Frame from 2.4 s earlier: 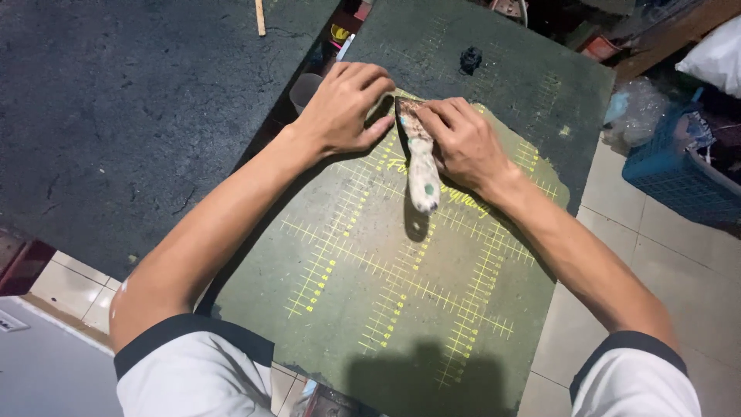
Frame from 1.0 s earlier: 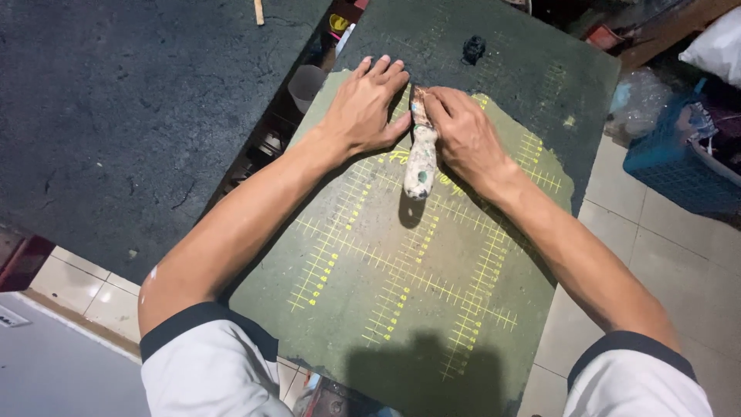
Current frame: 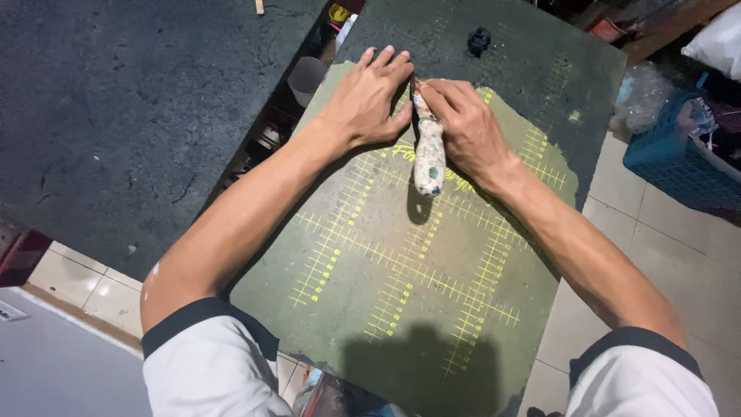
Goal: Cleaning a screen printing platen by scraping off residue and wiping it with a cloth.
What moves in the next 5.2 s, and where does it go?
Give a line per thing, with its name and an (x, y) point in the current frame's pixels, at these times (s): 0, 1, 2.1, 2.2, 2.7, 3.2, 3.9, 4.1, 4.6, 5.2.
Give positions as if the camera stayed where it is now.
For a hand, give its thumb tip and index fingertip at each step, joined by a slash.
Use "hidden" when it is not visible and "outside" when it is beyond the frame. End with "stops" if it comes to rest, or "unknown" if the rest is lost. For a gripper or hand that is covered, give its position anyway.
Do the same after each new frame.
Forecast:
paint-stained scraper with white handle: (428, 137) (437, 135) (439, 130) (442, 133) (435, 132) (431, 131) (436, 128) (430, 128) (427, 129) (420, 122)
right hand: (443, 101)/(425, 87) (426, 114)/(429, 94) (433, 112)/(434, 83) (427, 113)/(432, 94) (427, 110)/(427, 89) (444, 100)/(428, 87) (426, 105)/(419, 80) (421, 102)/(421, 82) (422, 100)/(417, 82) (414, 100)/(412, 82)

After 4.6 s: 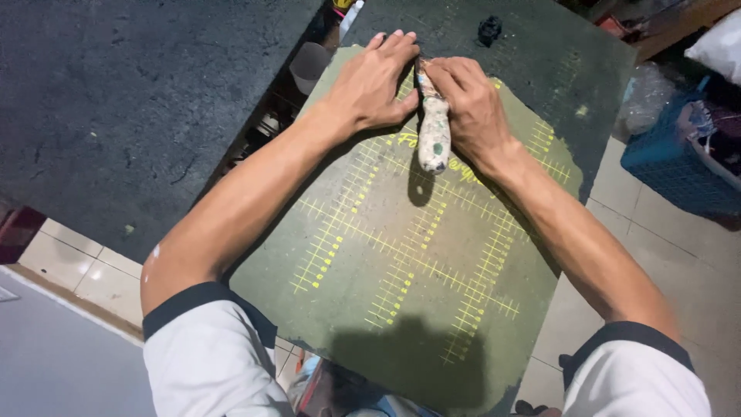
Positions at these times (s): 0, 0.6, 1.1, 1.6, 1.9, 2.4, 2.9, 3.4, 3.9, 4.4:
paint-stained scraper with white handle: (434, 116) (428, 109) (435, 111) (435, 109) (432, 106) (418, 100) (422, 105) (421, 103) (417, 101) (414, 98)
left hand: (417, 92)/(417, 47) (414, 90)/(415, 48) (412, 90)/(412, 35) (411, 93)/(409, 42) (412, 91)/(410, 42) (410, 93)/(407, 37) (405, 94)/(407, 39) (405, 95)/(408, 40) (413, 91)/(407, 40) (432, 94)/(412, 39)
right hand: (431, 86)/(427, 66) (423, 86)/(422, 67) (420, 88)/(424, 65) (422, 87)/(422, 66) (421, 85)/(424, 56) (421, 85)/(422, 59) (413, 86)/(421, 60) (412, 83)/(424, 64) (422, 81)/(424, 68) (425, 78)/(424, 64)

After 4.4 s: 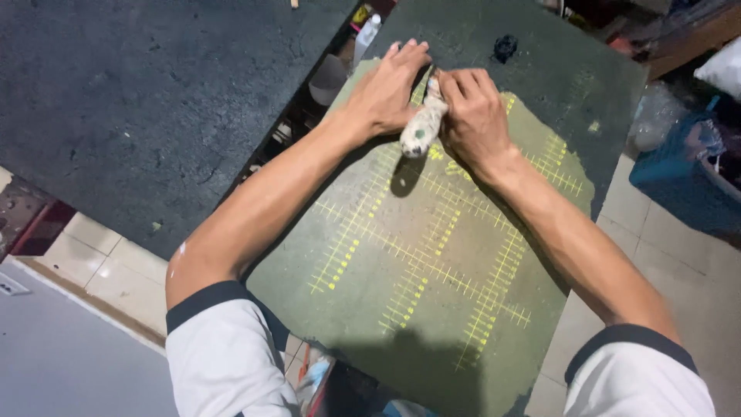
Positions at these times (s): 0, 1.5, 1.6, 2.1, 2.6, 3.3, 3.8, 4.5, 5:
paint-stained scraper with white handle: (430, 112) (445, 115) (441, 114) (440, 111) (444, 113) (436, 110) (440, 113) (437, 114) (431, 124)
left hand: (447, 109)/(428, 57) (399, 85)/(413, 49) (401, 89)/(417, 53) (409, 91)/(420, 52) (407, 93)/(420, 53) (405, 93)/(420, 52) (397, 86)/(414, 53) (400, 86)/(415, 57) (397, 81)/(409, 45)
right hand: (441, 94)/(441, 81) (432, 95)/(434, 77) (428, 93)/(431, 74) (430, 89)/(433, 70) (431, 95)/(437, 78) (432, 91)/(436, 74) (428, 96)/(427, 72) (426, 89)/(427, 73) (426, 86)/(428, 74)

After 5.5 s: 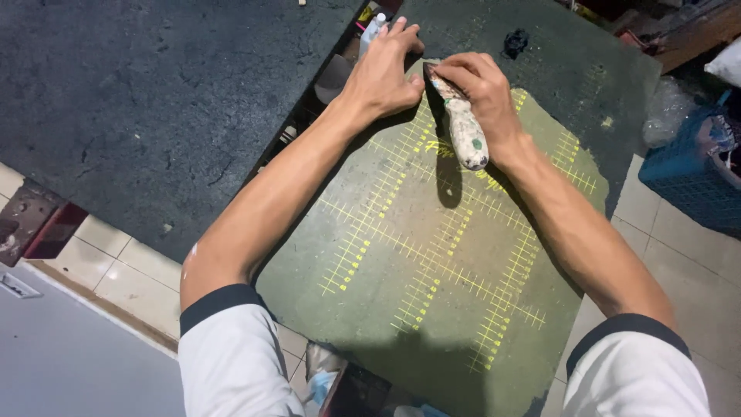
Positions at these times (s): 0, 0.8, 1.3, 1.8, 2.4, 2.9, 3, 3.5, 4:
paint-stained scraper with white handle: (457, 114) (456, 105) (452, 106) (468, 97) (454, 112) (445, 111) (448, 115) (447, 111) (448, 107)
left hand: (414, 77)/(420, 49) (413, 76)/(418, 47) (409, 74)/(407, 48) (422, 85)/(407, 36) (423, 107)/(373, 34) (414, 102)/(377, 36) (417, 101)/(376, 38) stops
right hand: (441, 84)/(435, 65) (434, 79)/(431, 63) (430, 81)/(426, 64) (440, 72)/(430, 61) (416, 100)/(416, 70) (409, 89)/(416, 62) stops

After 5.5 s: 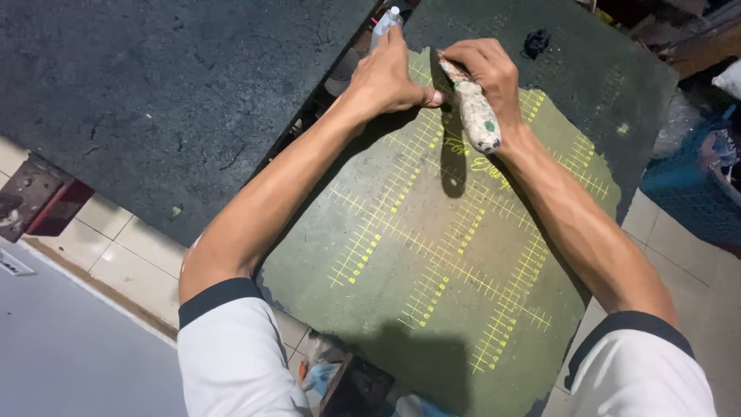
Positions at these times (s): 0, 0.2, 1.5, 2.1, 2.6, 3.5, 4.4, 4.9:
left hand: (442, 99)/(397, 27) (442, 99)/(400, 33) (443, 99)/(400, 31) (439, 100)/(401, 40) (437, 97)/(402, 42) (441, 102)/(403, 42) (441, 100)/(403, 40) (441, 100)/(401, 33)
right hand: (437, 91)/(444, 55) (434, 69)/(441, 53) (444, 92)/(444, 58) (426, 76)/(433, 51) (426, 87)/(433, 57) (429, 87)/(432, 57) (424, 74)/(434, 49) (422, 83)/(432, 50)

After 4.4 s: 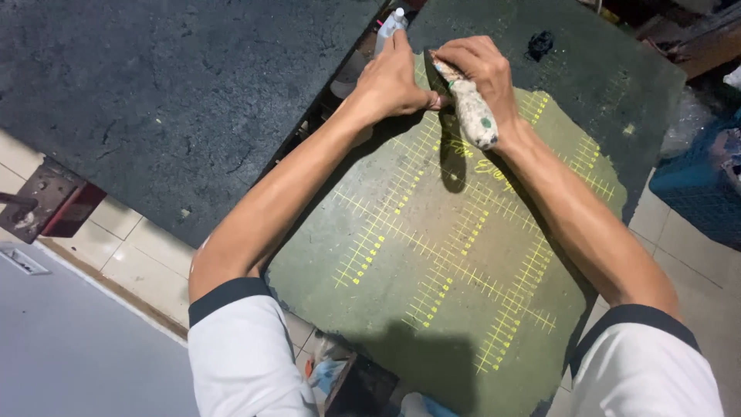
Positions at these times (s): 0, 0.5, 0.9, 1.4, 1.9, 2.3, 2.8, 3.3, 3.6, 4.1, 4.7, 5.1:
paint-stained scraper with white handle: (465, 97) (469, 95) (471, 96) (477, 94) (472, 95) (481, 88) (466, 91) (461, 92) (470, 97) (469, 98) (463, 95) (462, 94)
right hand: (426, 77)/(436, 52) (424, 87)/(434, 54) (421, 100)/(430, 57) (441, 88)/(434, 48) (428, 89)/(430, 58) (435, 67)/(435, 52) (418, 93)/(427, 53) (415, 88)/(429, 49) (424, 98)/(428, 60) (426, 98)/(426, 60) (421, 105)/(426, 54) (420, 101)/(427, 55)

